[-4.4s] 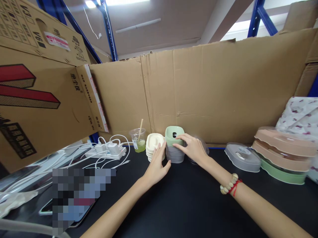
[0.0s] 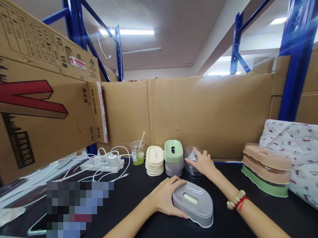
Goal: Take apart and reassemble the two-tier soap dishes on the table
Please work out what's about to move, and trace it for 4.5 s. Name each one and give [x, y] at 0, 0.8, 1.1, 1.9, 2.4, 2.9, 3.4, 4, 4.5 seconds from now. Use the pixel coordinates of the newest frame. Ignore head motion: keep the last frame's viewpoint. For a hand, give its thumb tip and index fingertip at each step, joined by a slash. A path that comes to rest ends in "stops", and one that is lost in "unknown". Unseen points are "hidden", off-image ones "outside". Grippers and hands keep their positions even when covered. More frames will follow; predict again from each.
gray soap dish tray: [194, 202] [176, 170] [177, 176] [178, 181] [186, 175] [185, 178] [181, 179] [179, 181] [186, 163]
cream soap dish base: [191, 199] [184, 189] [181, 185] [172, 187] [172, 172] [150, 145] [156, 144] [155, 151] [154, 151]
left hand: [189, 225]/[187, 183] [172, 168]/[168, 154] [172, 165]/[170, 158] [168, 162]/[175, 162] [179, 167]/[178, 165] [160, 156]/[147, 148] [156, 154]/[150, 146] [151, 157]/[149, 155] [158, 162]/[161, 156]
right hand: [186, 159]/[193, 149] [180, 173]/[175, 163] [182, 181]/[175, 174] [177, 191]/[177, 176] [183, 189]/[188, 170] [183, 193]/[186, 173] [180, 195]/[182, 174] [178, 198]/[180, 176] [180, 179]/[184, 165]

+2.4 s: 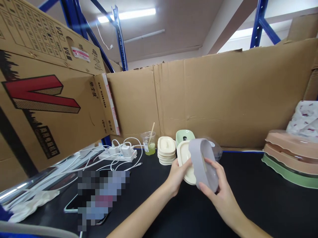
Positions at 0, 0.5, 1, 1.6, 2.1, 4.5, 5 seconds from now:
gray soap dish tray: [204, 165] [202, 168] [199, 169] [197, 171] [204, 153] [184, 136] [184, 136]
cream soap dish base: [186, 162] [161, 136] [167, 135] [166, 141] stops
pink soap dish tray: [293, 144] [293, 144] [293, 144] [293, 144] [293, 144] hidden [169, 155]
clear plastic soap dish lid: [295, 136] [295, 136] [295, 136] [295, 136] [295, 136] hidden [167, 148]
left hand: [196, 157]/[193, 155] [173, 146]/[159, 138] [169, 144]/[162, 136] [163, 147]/[161, 146] [171, 152]/[173, 146] [200, 185]/[209, 178] [161, 162]/[163, 151]
right hand: [200, 179]/[204, 159] [202, 183]/[202, 163] [199, 185]/[198, 164] [197, 187]/[196, 165] [197, 168]/[200, 155] unknown

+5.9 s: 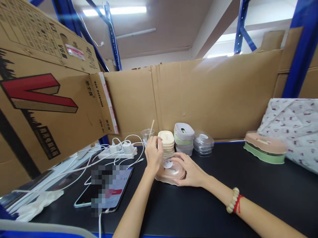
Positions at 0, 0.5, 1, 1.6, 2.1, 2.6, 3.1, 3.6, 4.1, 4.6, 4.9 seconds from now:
pink soap dish tray: [170, 173] [175, 172] [175, 172] [174, 173] [181, 164] [187, 154] [187, 150] [182, 156] [186, 148] [190, 121] [184, 124]
clear plastic soap dish lid: [171, 167] [208, 130] [203, 136] [201, 138] [204, 137] stops
cream soap dish base: hidden [171, 170] [172, 171] [173, 172] [175, 166] [178, 159] [181, 151] [162, 142] [162, 138] [163, 136] [165, 138]
left hand: [158, 140]/[161, 143] [154, 144]/[155, 144] [171, 150]/[173, 150] [177, 189]/[171, 162] [181, 169]/[175, 146] [190, 149]/[185, 141] [187, 147]/[185, 141] [155, 136]/[168, 134] [176, 141]/[174, 136] [169, 141]/[163, 139] [163, 139]/[162, 137]
right hand: [174, 181]/[168, 161] [206, 138]/[215, 130] [202, 141]/[206, 135] [200, 144]/[199, 140] [184, 164]/[177, 160] [186, 167]/[186, 145] [189, 164]/[189, 143] [184, 173]/[183, 149] [183, 163]/[188, 143] [186, 127]/[192, 123] [179, 124]/[188, 122]

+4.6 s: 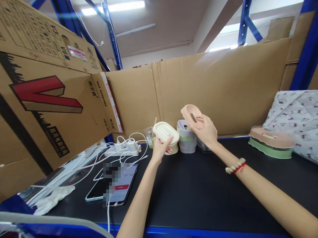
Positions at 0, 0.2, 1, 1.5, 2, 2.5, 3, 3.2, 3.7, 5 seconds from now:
pink soap dish tray: [193, 117] [186, 121] [189, 123] [188, 124] [191, 124] [194, 122] stops
pink soap dish tray: [271, 138] [271, 138] [271, 138] [271, 138] [271, 138] [277, 136] [260, 124] [241, 109] [187, 132] [185, 131]
clear plastic soap dish lid: [272, 132] [272, 132] [272, 132] [272, 132] [272, 132] [280, 132] [261, 120] [243, 104] [187, 126] [209, 130]
left hand: [172, 138]/[166, 136] [166, 136]/[165, 134] [171, 140]/[164, 133] [167, 141]/[163, 135] [181, 146]/[182, 139] [195, 159]/[197, 161] [195, 158]/[197, 160] [200, 156]/[198, 151] [187, 138]/[183, 138] [187, 137]/[180, 137]
right hand: [188, 124]/[195, 119] [182, 121]/[190, 119] [184, 127]/[186, 125] [184, 127]/[186, 123] [190, 129]/[192, 121] [233, 125]/[243, 121] [250, 124]/[260, 115] [234, 110]/[242, 101] [179, 138]/[177, 125] [200, 124]/[204, 119]

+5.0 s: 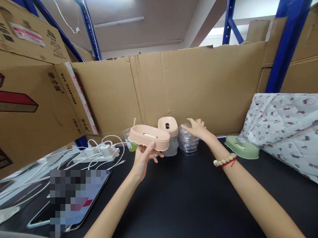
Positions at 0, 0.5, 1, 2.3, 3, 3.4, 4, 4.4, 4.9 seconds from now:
pink soap dish tray: [150, 138] [144, 135] [138, 132] [164, 122] stops
cream soap dish base: [150, 137] [146, 135] [139, 139] [146, 138] [144, 136] [141, 134] [146, 136] [148, 134] [148, 133]
green soap dish tray: [242, 148] [242, 148] [242, 148] [242, 148] [242, 148] [242, 148] [242, 148] [242, 148] [235, 145]
clear plastic soap dish lid: [243, 143] [243, 143] [243, 143] [243, 143] [243, 143] [243, 143] [243, 143] [240, 142] [235, 140]
left hand: [157, 143]/[155, 141] [150, 141]/[151, 137] [145, 137]/[148, 135] [148, 139]/[152, 138] [153, 140]/[155, 137] [152, 139]/[151, 139] [148, 141]/[142, 139] stops
right hand: [180, 126]/[186, 120] [153, 150]/[146, 132] [148, 140]/[145, 135] [162, 132]/[165, 125] [164, 129]/[167, 125] [163, 129]/[166, 126] [176, 113]/[177, 115] [203, 122]/[206, 119] [219, 130]/[229, 133]

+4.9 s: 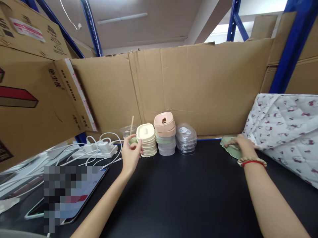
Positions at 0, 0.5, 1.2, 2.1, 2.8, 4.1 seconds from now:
green soap dish tray: [232, 147] [201, 102] [143, 147] [175, 169] [174, 164] [136, 133]
clear plastic soap dish lid: [234, 141] [214, 101] [147, 142] [186, 112] [185, 129] [183, 129]
cream soap dish base: hidden hidden [152, 146] [176, 166] [174, 162] [142, 134]
left hand: [143, 139]/[137, 136] [168, 156]/[166, 145] [168, 163]/[166, 154] [184, 195]/[186, 173] [185, 181]/[183, 174] [142, 140]/[154, 142]
right hand: [218, 131]/[229, 134] [193, 104]/[200, 90] [150, 166]/[141, 125] [179, 122]/[191, 104] [176, 129]/[182, 124] [144, 151]/[138, 130]

